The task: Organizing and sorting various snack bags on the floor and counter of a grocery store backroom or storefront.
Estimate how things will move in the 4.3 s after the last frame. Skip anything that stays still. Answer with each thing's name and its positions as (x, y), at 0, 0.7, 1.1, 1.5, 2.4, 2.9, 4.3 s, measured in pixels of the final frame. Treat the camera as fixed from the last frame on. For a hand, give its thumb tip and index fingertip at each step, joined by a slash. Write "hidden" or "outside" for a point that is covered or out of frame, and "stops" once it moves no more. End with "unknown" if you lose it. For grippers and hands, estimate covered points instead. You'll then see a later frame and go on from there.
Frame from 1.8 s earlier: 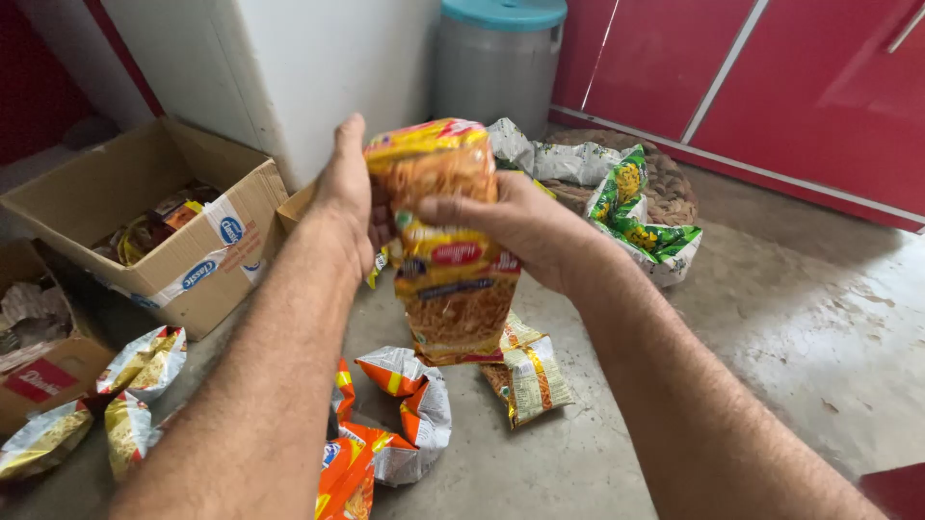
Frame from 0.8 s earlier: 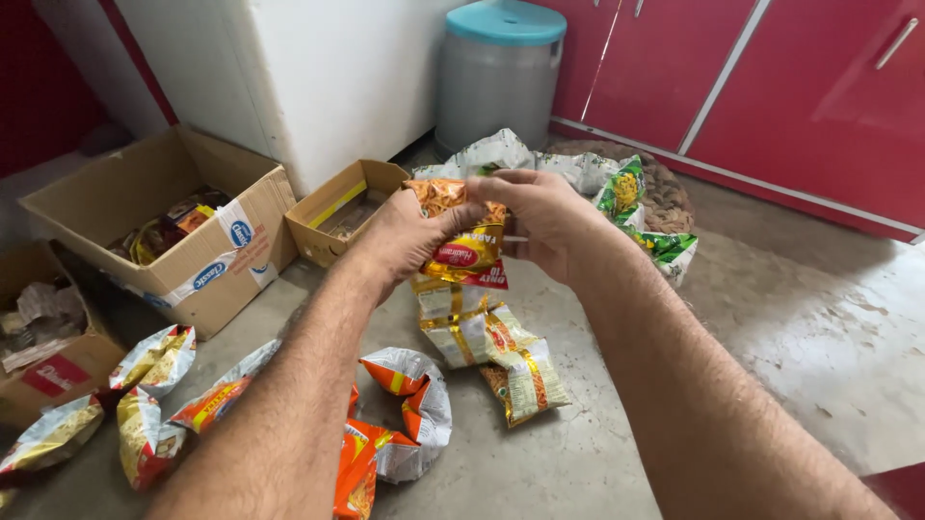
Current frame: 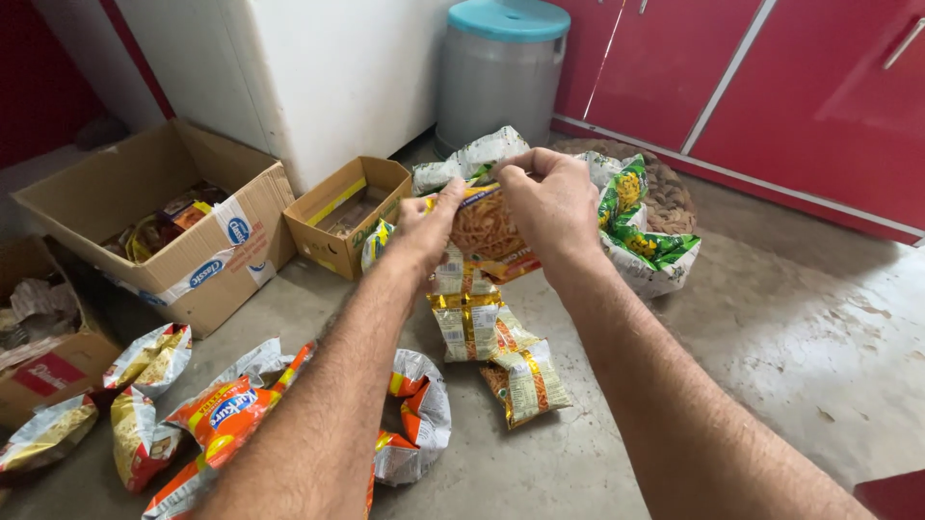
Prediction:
strip of orange-gold Haldiram's snack packets: (477, 289) (488, 304) (486, 325) (459, 298) stops
strip of red and gold Chatkeens snack packets: (123, 387) (123, 387) (123, 387) (123, 387) (123, 387) (123, 387) (16, 428)
left hand: (459, 179)/(429, 203) (468, 238)/(468, 230) (474, 242)/(473, 230) (444, 242)/(451, 247) (331, 271)/(332, 284) (229, 302)/(220, 313) (188, 379)/(170, 390)
right hand: (506, 174)/(504, 171) (499, 205)/(506, 199) (495, 243)/(514, 208) (443, 257)/(453, 246) (318, 269)/(331, 238) (204, 324)/(225, 288) (145, 421)/(152, 382)

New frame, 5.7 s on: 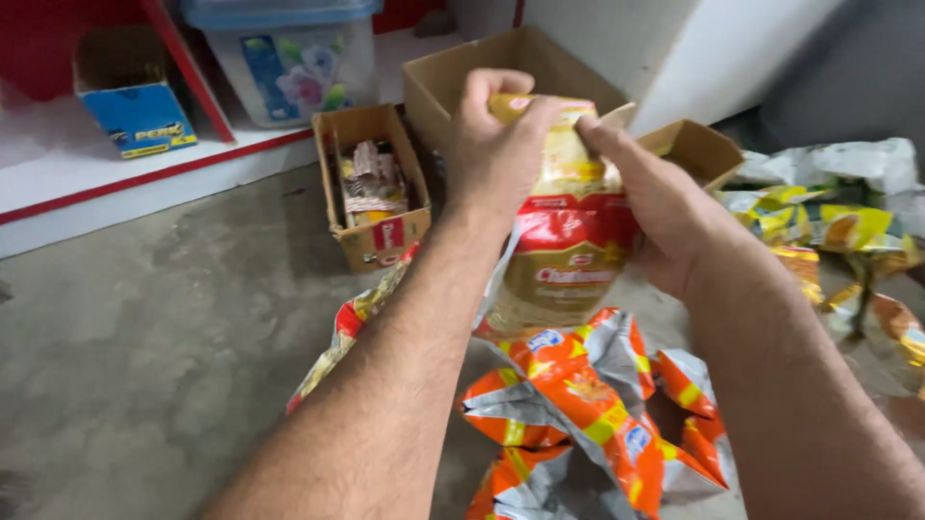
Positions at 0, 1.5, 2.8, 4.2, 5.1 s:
strip of red and gold Chatkeens snack packets: (556, 238) outside outside outside outside
left hand: (558, 105)/(525, 88) (830, 164)/(791, 155) (835, 104)/(814, 107) (745, 79)/(809, 161) outside/(912, 172)
right hand: (593, 121)/(564, 147) (915, 172)/(846, 197) (806, 323)/(752, 278) (877, 223)/(826, 212) outside/(839, 154)

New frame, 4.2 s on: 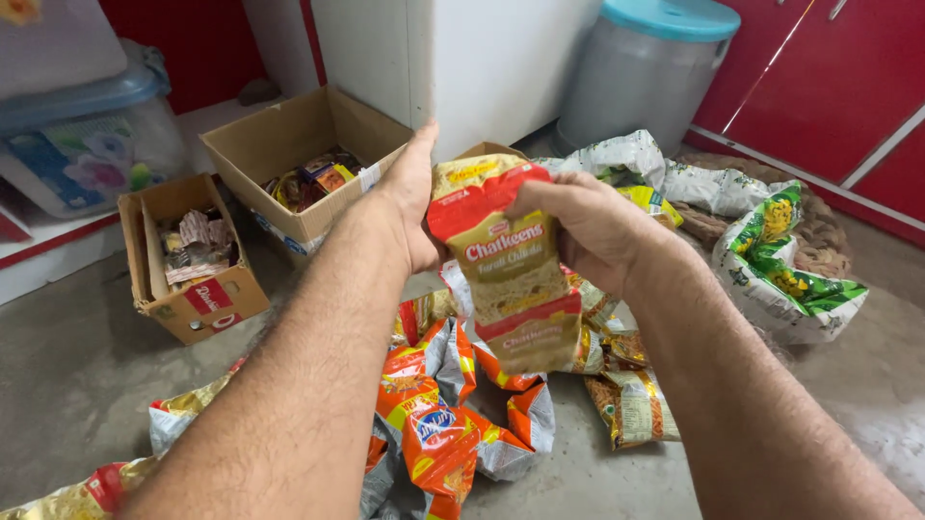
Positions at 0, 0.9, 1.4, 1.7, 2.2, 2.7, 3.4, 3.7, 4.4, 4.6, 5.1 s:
strip of red and gold Chatkeens snack packets: (499, 253) (510, 260) (490, 273) (481, 288) (495, 264) (460, 282) (492, 273) (491, 251) (437, 270) (450, 266) (489, 286)
left hand: (429, 118)/(503, 166) (545, 203)/(539, 162) (503, 257)/(528, 227) (488, 295)/(508, 259) (444, 226)/(476, 223) (444, 135)/(454, 144) (485, 267)/(527, 225) (467, 270)/(493, 245) (426, 121)/(444, 128) (472, 143)/(474, 131) (504, 275)/(526, 249)
right hand: (511, 205)/(493, 204) (553, 130)/(507, 158) (553, 127)/(484, 172) (510, 159)/(482, 181) (528, 157)/(515, 130) (471, 282)/(450, 246) (552, 125)/(505, 160) (502, 173)/(508, 120) (473, 246)/(449, 244) (558, 144)/(459, 215) (544, 141)/(506, 172)

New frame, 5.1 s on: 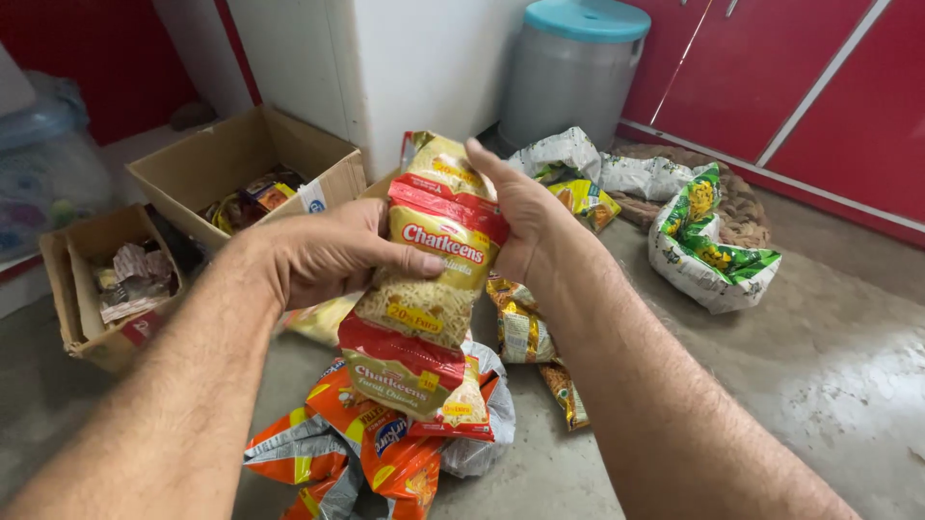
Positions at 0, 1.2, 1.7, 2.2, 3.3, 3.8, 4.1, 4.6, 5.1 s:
strip of red and gold Chatkeens snack packets: (431, 282) (408, 269) (438, 275) (446, 256) (451, 246) (451, 235) (441, 253) (418, 258) (435, 306)
left hand: (438, 269)/(462, 242) (393, 171)/(407, 123) (422, 260)/(454, 216) (365, 103)/(421, 156) (441, 242)/(459, 179) (446, 225)/(458, 187) (419, 124)/(431, 167) (374, 136)/(365, 133) (425, 222)/(415, 238)
right hand: (471, 137)/(440, 169) (514, 108)/(415, 180) (466, 138)/(444, 165) (440, 152)/(463, 104) (490, 103)/(481, 107) (475, 129)/(475, 89) (459, 137)/(452, 134) (407, 236)/(415, 238) (436, 221)/(449, 241)

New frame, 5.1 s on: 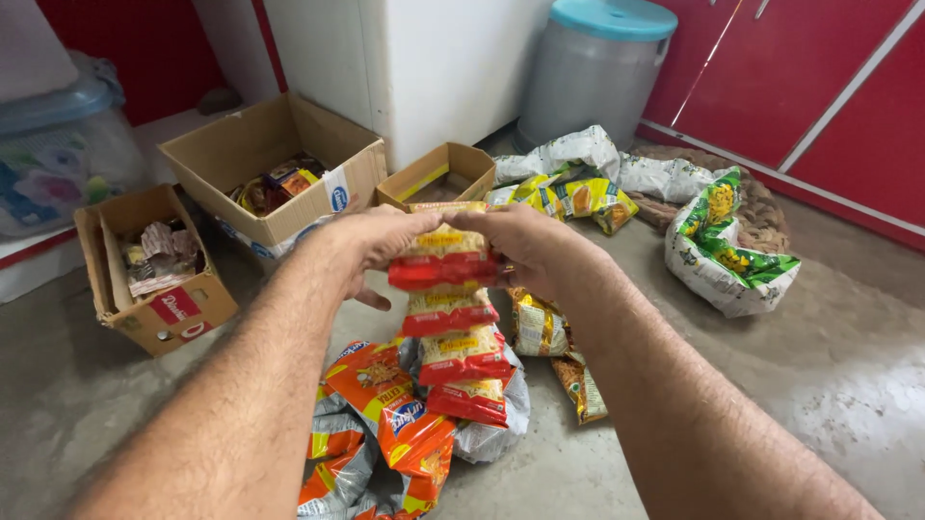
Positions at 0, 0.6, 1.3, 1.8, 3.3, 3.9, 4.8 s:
strip of red and gold Chatkeens snack packets: (448, 300) (449, 308) (454, 312) (454, 314) (463, 323) stops
left hand: (442, 215)/(431, 232) (444, 279)/(392, 224) (443, 286)/(430, 272) (420, 300)/(417, 278) (413, 251)/(402, 254) (412, 226)/(409, 251) (431, 234)/(406, 233)
right hand: (453, 215)/(464, 236) (434, 249)/(462, 243) (443, 278)/(468, 259) (448, 301)/(475, 288) (477, 263)/(482, 270) (474, 244)/(476, 253) (463, 237)/(469, 239)

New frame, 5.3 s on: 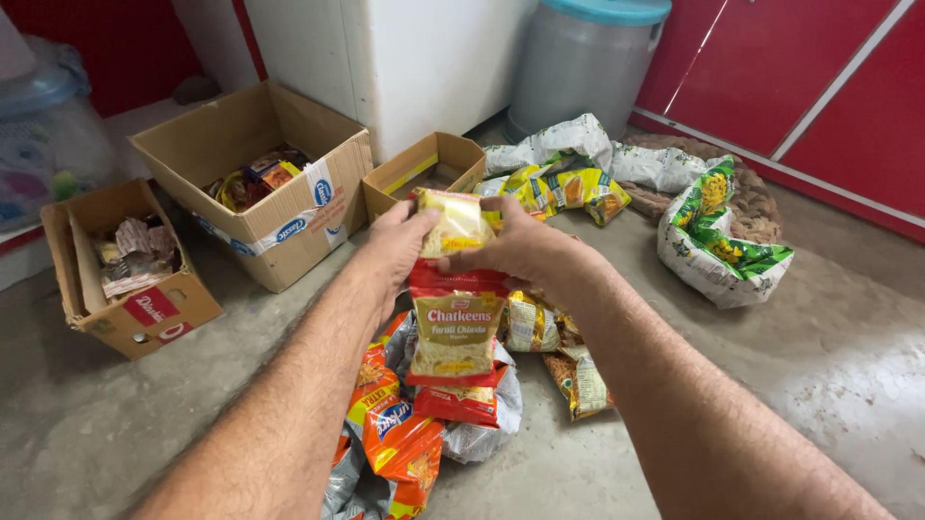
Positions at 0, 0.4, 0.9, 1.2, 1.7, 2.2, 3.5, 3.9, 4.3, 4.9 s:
strip of red and gold Chatkeens snack packets: (455, 300) (477, 275) (484, 256) (475, 255) (481, 249) (479, 239) (495, 232) (499, 223) (516, 204) (509, 205)
left hand: (435, 211)/(443, 202) (465, 197)/(457, 176) (499, 191)/(438, 144) (523, 222)/(431, 153) (481, 210)/(446, 168) (489, 197)/(462, 161) (497, 137)/(512, 94) (493, 150)/(500, 94) (497, 155)/(503, 96) (499, 167)/(493, 130)
right hand: (439, 267)/(483, 205) (476, 229)/(511, 156) (510, 163)/(534, 138) (514, 149)/(525, 126) (501, 169)/(532, 101) (498, 151)/(537, 95) (501, 158)/(507, 139) (501, 164)/(515, 134) (518, 134)/(608, 87) (527, 163)/(581, 105)

